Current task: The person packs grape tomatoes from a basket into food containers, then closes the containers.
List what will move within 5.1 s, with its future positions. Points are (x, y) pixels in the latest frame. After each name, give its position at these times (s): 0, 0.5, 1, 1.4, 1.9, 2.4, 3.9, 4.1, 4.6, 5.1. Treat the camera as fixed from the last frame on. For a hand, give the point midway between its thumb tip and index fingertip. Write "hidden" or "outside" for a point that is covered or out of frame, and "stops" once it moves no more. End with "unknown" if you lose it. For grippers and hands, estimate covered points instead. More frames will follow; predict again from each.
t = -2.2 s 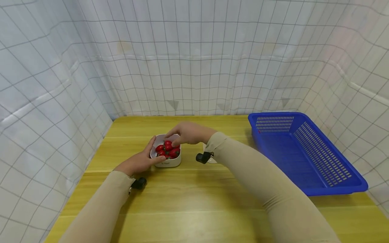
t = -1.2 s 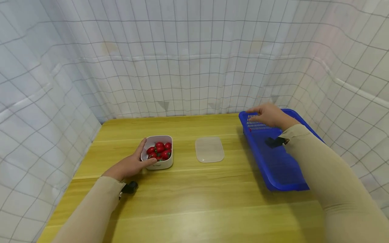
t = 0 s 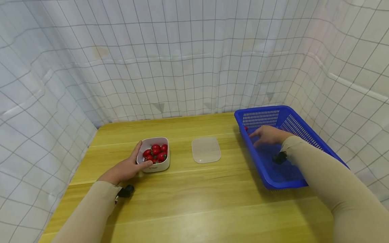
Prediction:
red grape tomato: hidden hidden (253, 143) (255, 143) (255, 143) (255, 143) (246, 114) (223, 114) (170, 132) (160, 139)
right hand: (245, 143) (244, 143) (244, 143) (248, 145) (249, 144) (249, 145) (236, 116) (214, 115) (162, 135) (152, 141)

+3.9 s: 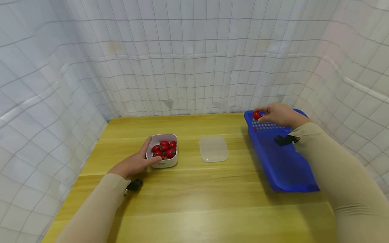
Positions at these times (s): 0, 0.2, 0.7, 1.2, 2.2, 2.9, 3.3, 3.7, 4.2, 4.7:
red grape tomato: (257, 115) (234, 114) (180, 130) (170, 136) (167, 138) (167, 139) (166, 139) (172, 145) stops
right hand: (247, 117) (225, 115) (172, 132) (162, 138) (160, 139) (159, 140) (159, 141) (160, 133) (222, 105) (250, 134)

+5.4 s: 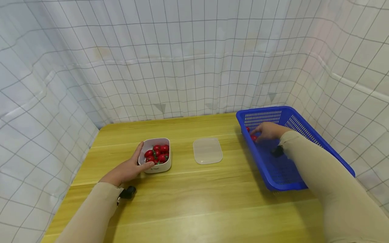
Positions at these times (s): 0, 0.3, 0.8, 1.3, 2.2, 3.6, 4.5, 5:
red grape tomato: (253, 137) (254, 139) (254, 140) (255, 139) (256, 139) (249, 120) (157, 139) (152, 140)
right hand: (246, 139) (247, 140) (247, 140) (247, 140) (247, 140) (239, 124) (149, 141) (144, 143)

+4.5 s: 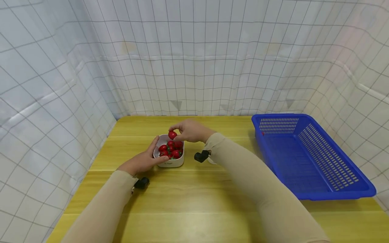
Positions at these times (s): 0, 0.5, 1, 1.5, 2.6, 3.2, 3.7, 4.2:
red grape tomato: (173, 135) (168, 136) (165, 139) (160, 148) stops
right hand: (166, 136) (161, 137) (159, 138) (172, 118) (256, 132) (254, 135) stops

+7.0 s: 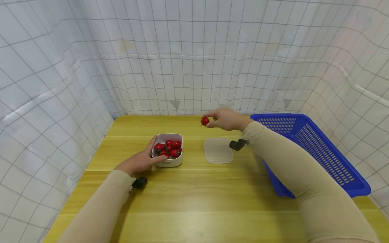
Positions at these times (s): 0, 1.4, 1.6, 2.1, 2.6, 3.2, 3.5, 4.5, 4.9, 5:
red grape tomato: (205, 122) (164, 135) (164, 136) (162, 137) (161, 138) (166, 139) stops
left hand: (156, 145) (156, 145) (156, 146) (156, 146) (156, 145) (156, 146) (156, 145) (196, 143) (206, 147) (207, 148)
right hand: (197, 123) (157, 136) (156, 137) (155, 137) (153, 139) (154, 138) (167, 127) (214, 142) (218, 147) (218, 147)

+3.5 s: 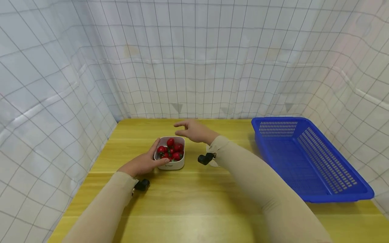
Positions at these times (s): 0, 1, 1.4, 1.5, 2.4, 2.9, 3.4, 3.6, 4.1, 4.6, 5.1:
translucent square container lid: (216, 161) (216, 161) (216, 161) (216, 161) (221, 154) (221, 154) (220, 151) (219, 146) (214, 136) (201, 134) (183, 132)
left hand: (159, 148) (198, 145) (208, 150) (209, 150) (206, 154) (205, 154) (203, 148) (203, 143) (197, 132) (186, 129) (171, 125)
right hand: (169, 130) (216, 144) (220, 149) (220, 150) (222, 155) (221, 152) (217, 144) (217, 141) (212, 130) (202, 127) (189, 123)

